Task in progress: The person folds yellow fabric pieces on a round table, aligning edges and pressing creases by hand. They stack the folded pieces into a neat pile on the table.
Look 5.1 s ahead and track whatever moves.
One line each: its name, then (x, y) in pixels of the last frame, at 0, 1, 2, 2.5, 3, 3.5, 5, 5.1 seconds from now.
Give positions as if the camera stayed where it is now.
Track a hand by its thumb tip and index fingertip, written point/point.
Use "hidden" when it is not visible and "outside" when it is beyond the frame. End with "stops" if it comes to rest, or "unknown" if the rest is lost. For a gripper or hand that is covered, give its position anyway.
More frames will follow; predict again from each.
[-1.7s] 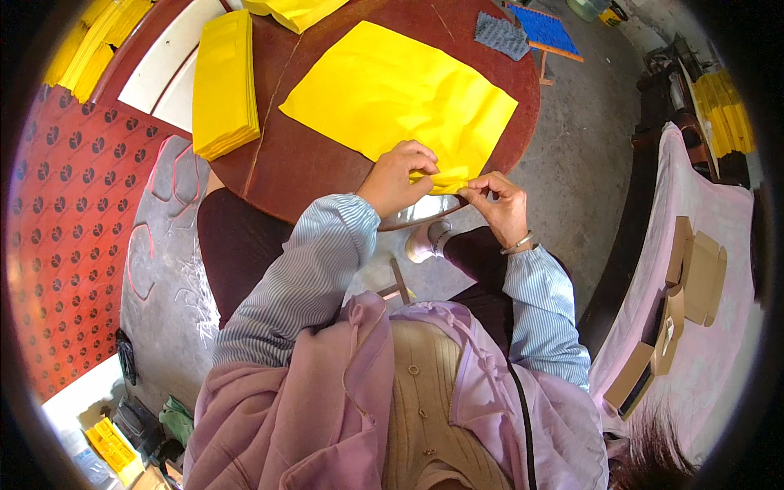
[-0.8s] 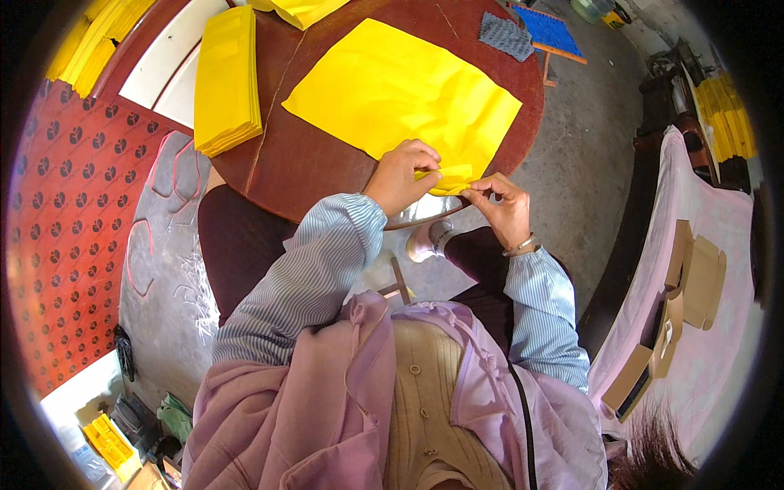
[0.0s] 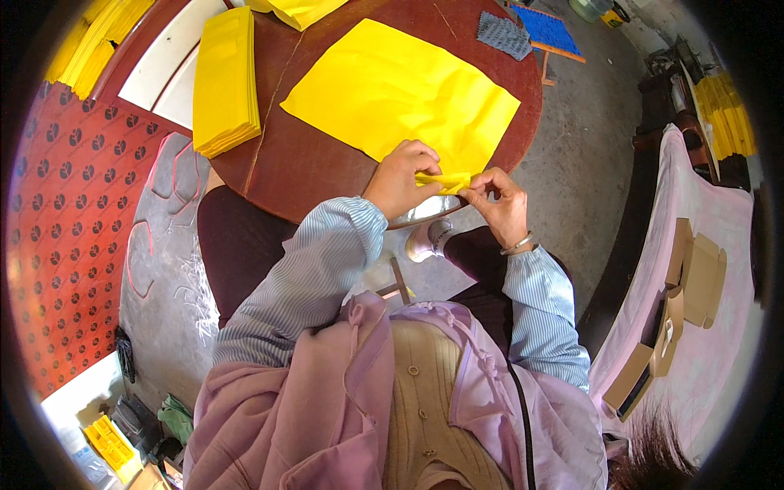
right hand: (463, 192)/(471, 181) (463, 196)/(469, 191) (470, 194)/(472, 192) (494, 135)/(496, 132) (507, 48)/(516, 40) (470, 214)/(464, 198) (460, 199)/(466, 191) (460, 198)/(467, 191)

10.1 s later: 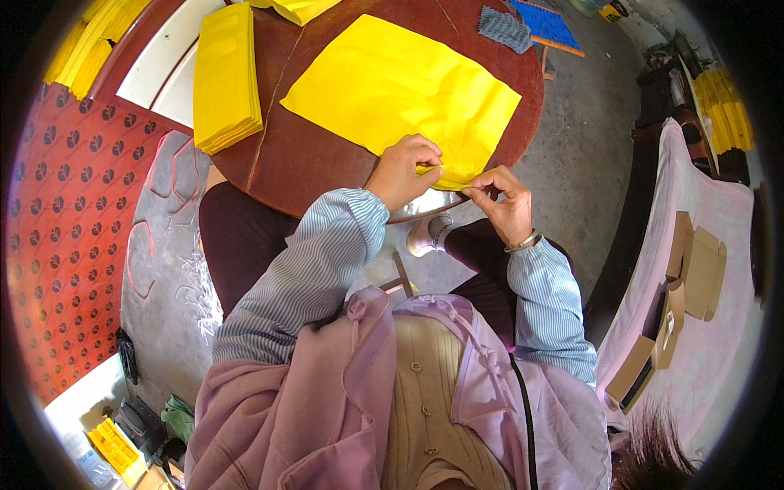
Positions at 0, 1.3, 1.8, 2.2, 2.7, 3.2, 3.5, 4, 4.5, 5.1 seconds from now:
yellow fabric sheets: (402, 96) (402, 95) (402, 96) (403, 98) (407, 97) (411, 119) (410, 132) (405, 114) (406, 122) (408, 129)
left hand: (438, 174)/(434, 168) (438, 172)/(434, 169) (437, 171)/(434, 167) (440, 175)/(435, 169) (363, 111)/(361, 93) (381, 204)/(376, 143) (358, 227)/(370, 162) (316, 168)/(301, 125) (317, 171)/(292, 129) (319, 177)/(293, 137)
right hand: (466, 192)/(473, 185) (463, 193)/(472, 184) (464, 193)/(471, 186) (473, 185)/(483, 181) (456, 150)/(458, 120) (479, 201)/(478, 152) (503, 197)/(481, 160) (505, 139)/(503, 136) (500, 141)/(502, 140) (500, 156)/(511, 158)

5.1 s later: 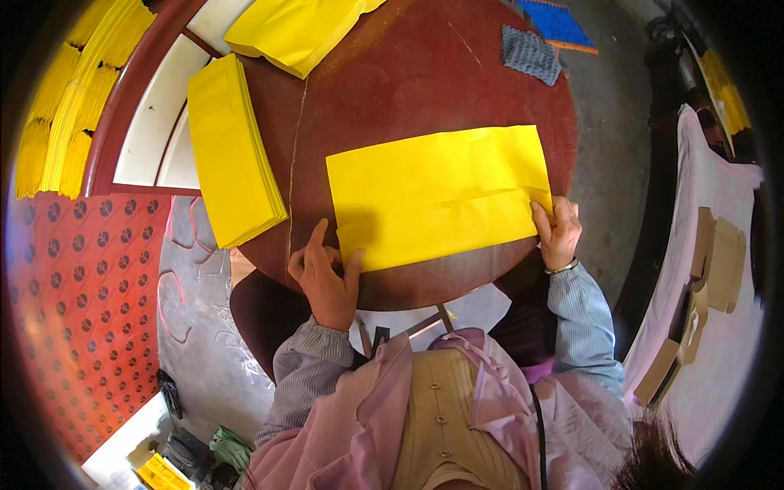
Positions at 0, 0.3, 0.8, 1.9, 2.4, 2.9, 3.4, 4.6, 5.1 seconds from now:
yellow fabric sheets: (441, 194) (437, 191) (434, 185) (433, 175) (431, 166) (441, 152) (457, 186) (443, 220) (449, 231)
left hand: (354, 255)/(321, 220) (351, 251)/(317, 218) (342, 237)/(310, 209) (413, 215)/(381, 176) (423, 200)/(386, 160) (412, 179)/(383, 138) (443, 158)/(443, 132) (441, 230)/(462, 203) (408, 253)/(428, 230)
right hand: (534, 206)/(545, 206) (533, 206)/(544, 204) (531, 201)/(541, 202) (525, 192)/(534, 191) (464, 198)/(465, 162) (510, 194)/(522, 161) (518, 250)/(517, 229) (527, 230)/(517, 204) (530, 253)/(517, 219)

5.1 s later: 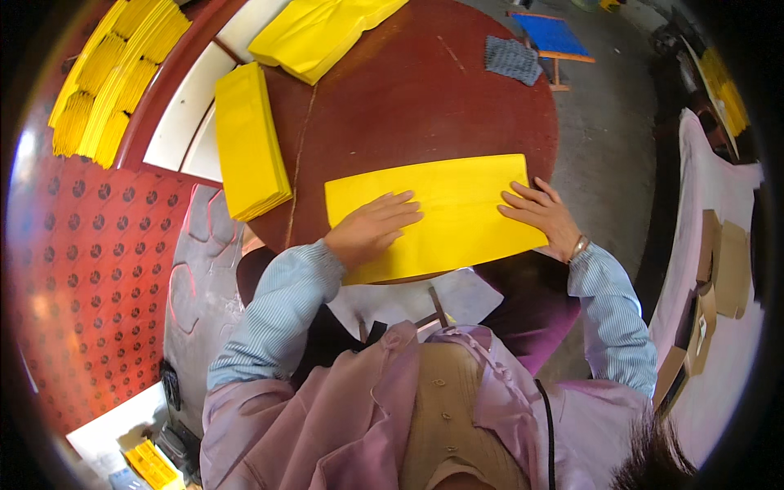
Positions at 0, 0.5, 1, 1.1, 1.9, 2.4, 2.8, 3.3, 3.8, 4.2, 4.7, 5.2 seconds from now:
yellow fabric sheets: (436, 217) (430, 197) (433, 198) (433, 198) (430, 197) (430, 196) (431, 192) (420, 166) (414, 164) (413, 169) stops
left hand: (397, 235)/(416, 215) (351, 264)/(344, 218) (347, 227)/(324, 201) (347, 227)/(322, 199) (347, 226)/(327, 200) (342, 219)/(334, 192) (405, 205)/(388, 168) (405, 186)/(384, 144) (399, 195)/(396, 174) (385, 205)/(378, 196) (381, 184)/(376, 149) (369, 191)/(368, 169)
right hand: (516, 240)/(502, 208) (528, 209)/(522, 196) (528, 205)/(534, 195) (529, 204)/(537, 191) (528, 201)/(522, 191) (527, 204)/(521, 190) (521, 198)/(518, 185) (437, 183)/(435, 148) (418, 192)/(417, 165) (427, 199)/(430, 190) (403, 203)/(396, 188) (405, 201)/(402, 186)

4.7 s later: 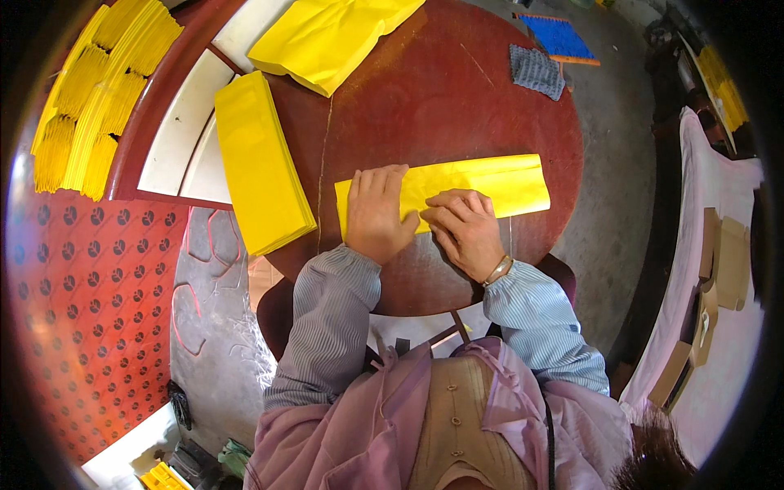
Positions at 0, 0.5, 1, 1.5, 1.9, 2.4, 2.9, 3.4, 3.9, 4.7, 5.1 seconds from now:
yellow fabric sheets: (446, 192) (443, 195) (445, 202) (446, 203) (445, 214) (446, 219) (445, 220) (445, 224) (446, 224) stops
left hand: (411, 209)/(406, 172) (399, 218)/(398, 195) (382, 250)/(379, 240) (424, 247)/(434, 232) (408, 260)/(419, 242) (408, 266)/(415, 249) (401, 266)/(404, 253) (376, 283)/(375, 270) (397, 262)/(397, 253) (420, 264)/(422, 253) (415, 276)/(431, 260)
right hand: (436, 229)/(428, 214) (439, 228)/(435, 213) (504, 226)/(508, 218) (490, 225)/(486, 209) (489, 246)/(484, 235) (484, 246)/(486, 236) (506, 237)/(508, 224) (478, 269)/(475, 253) (487, 255)/(489, 248) (506, 260)/(500, 247) (461, 268)/(453, 251)

